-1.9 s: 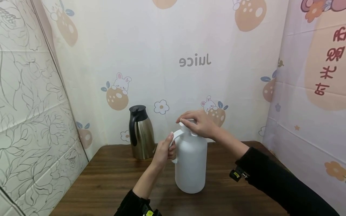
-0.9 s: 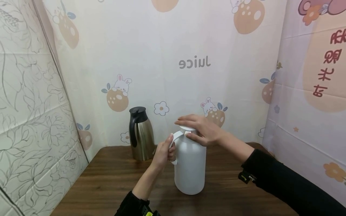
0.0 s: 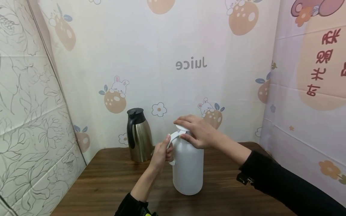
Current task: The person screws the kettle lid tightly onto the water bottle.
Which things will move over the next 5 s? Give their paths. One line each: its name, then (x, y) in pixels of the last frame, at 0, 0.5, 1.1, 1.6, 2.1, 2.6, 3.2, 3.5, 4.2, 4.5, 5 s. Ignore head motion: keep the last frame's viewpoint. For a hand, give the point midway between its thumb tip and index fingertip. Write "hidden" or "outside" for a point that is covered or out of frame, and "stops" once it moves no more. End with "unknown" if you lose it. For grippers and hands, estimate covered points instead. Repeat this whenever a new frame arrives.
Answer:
white thermos jug: (188, 163) (187, 163) (187, 162) (188, 163) (188, 162) (188, 162) (188, 161) (188, 162) (187, 161) (185, 158) (180, 151)
white round jug lid: (187, 125) (186, 125) (187, 125) (187, 125) (187, 125) (187, 125) (188, 124) (188, 125) (187, 124) (184, 122) (179, 117)
right hand: (181, 130) (180, 128) (179, 127) (179, 127) (185, 129) (190, 131) (195, 130) (200, 135) (198, 142) (197, 139) (193, 134)

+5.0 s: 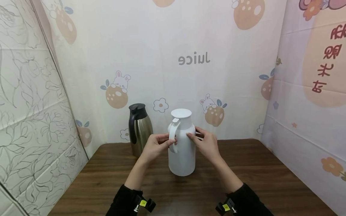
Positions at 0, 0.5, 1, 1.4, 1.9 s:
white thermos jug: (182, 148) (176, 141) (172, 137) (170, 134) (168, 132)
white round jug lid: (181, 113) (175, 110) (171, 107) (168, 105) (166, 104)
left hand: (180, 139) (176, 133) (172, 130) (171, 127) (169, 126)
right hand: (195, 131) (188, 136) (184, 134) (181, 130) (180, 129)

